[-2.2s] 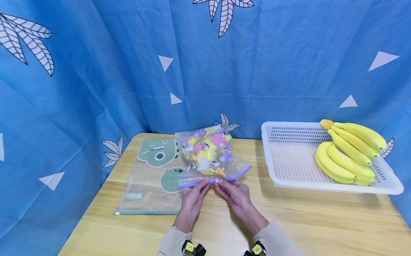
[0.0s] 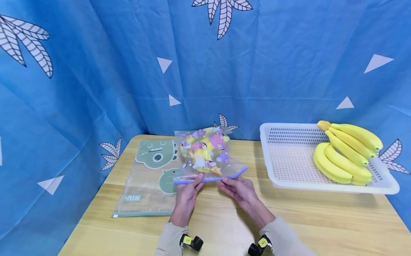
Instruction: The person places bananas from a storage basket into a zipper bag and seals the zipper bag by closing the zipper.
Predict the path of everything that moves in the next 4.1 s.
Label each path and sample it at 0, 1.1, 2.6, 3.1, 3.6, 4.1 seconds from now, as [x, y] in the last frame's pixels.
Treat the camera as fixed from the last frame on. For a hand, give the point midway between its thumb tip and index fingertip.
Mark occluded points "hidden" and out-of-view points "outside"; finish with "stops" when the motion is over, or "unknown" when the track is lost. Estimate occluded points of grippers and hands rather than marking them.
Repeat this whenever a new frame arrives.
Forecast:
cartoon-print zipper bag with purple zip: [207, 155] [204, 154] [204, 154] [211, 154] [219, 153] [220, 156]
left hand: [197, 174] [209, 175] [205, 176] [210, 175] [217, 175] [215, 184]
right hand: [221, 179] [225, 179] [238, 178] [243, 180] [251, 182] [252, 187]

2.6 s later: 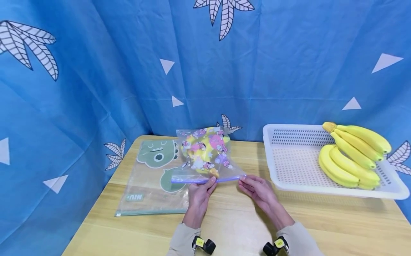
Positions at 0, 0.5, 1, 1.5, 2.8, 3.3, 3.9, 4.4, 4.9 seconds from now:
cartoon-print zipper bag with purple zip: [206, 155] [213, 155] [221, 154] [222, 157] [228, 158] stops
green dinosaur zipper bag: [153, 177] [153, 177] [153, 177] [153, 177] [158, 175] [158, 167] [147, 158] [164, 162] [157, 171]
left hand: [208, 177] [212, 176] [220, 176] [217, 185] [157, 209] [156, 185] [127, 160] [154, 160] [150, 181]
right hand: [240, 179] [246, 182] [253, 183] [254, 188] [293, 190] [290, 189] [288, 185] stops

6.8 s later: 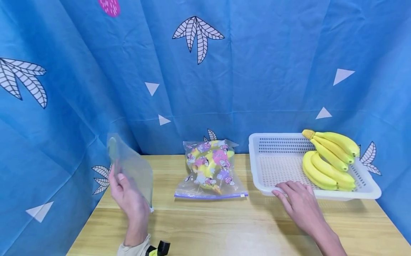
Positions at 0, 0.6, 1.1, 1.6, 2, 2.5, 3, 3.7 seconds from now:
green dinosaur zipper bag: [133, 172] [151, 161] [159, 162] [175, 162] [189, 162] [181, 167] [187, 169] [190, 169]
left hand: [114, 167] [149, 164] [146, 150] [163, 147] [177, 147] [158, 138] [167, 144] [171, 144]
right hand: [273, 191] [272, 191] [272, 191] [252, 184] [201, 177] [204, 188] [206, 185] [219, 182]

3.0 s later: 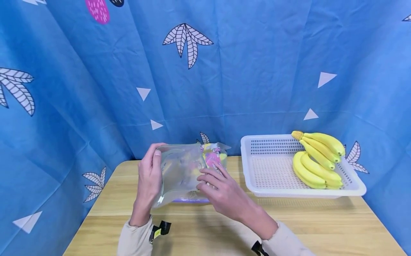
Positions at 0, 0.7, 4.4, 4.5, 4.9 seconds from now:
banana bunch with thick brownish stem: [320, 148] [320, 148] hidden [301, 153] [283, 163]
right hand: [198, 188] [211, 184] unknown

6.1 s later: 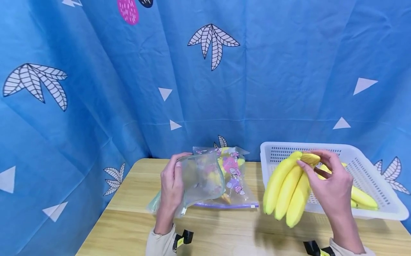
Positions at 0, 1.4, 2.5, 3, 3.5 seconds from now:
green dinosaur zipper bag: [194, 182] [176, 191] [168, 194] [165, 195] [162, 200]
banana bunch with thick brownish stem: [289, 187] [227, 180] [210, 191] [198, 190] [198, 191]
left hand: [181, 158] [199, 162] [196, 169] [193, 170] [192, 170]
right hand: [303, 158] [249, 183] [218, 192] [204, 188] [204, 188]

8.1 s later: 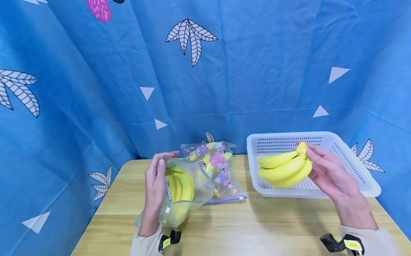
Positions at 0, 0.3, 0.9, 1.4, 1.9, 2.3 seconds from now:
green dinosaur zipper bag: [180, 191] [183, 192] [169, 201] [166, 199] [157, 199] [160, 199]
banana bunch with thick brownish stem: [180, 188] [182, 191] [179, 173] [181, 180] stops
banana bunch with small yellow stem: hidden [252, 182] [201, 190] [198, 202] [188, 198] [186, 201]
left hand: [164, 157] [169, 161] [174, 164] [175, 167] [173, 169] [171, 171]

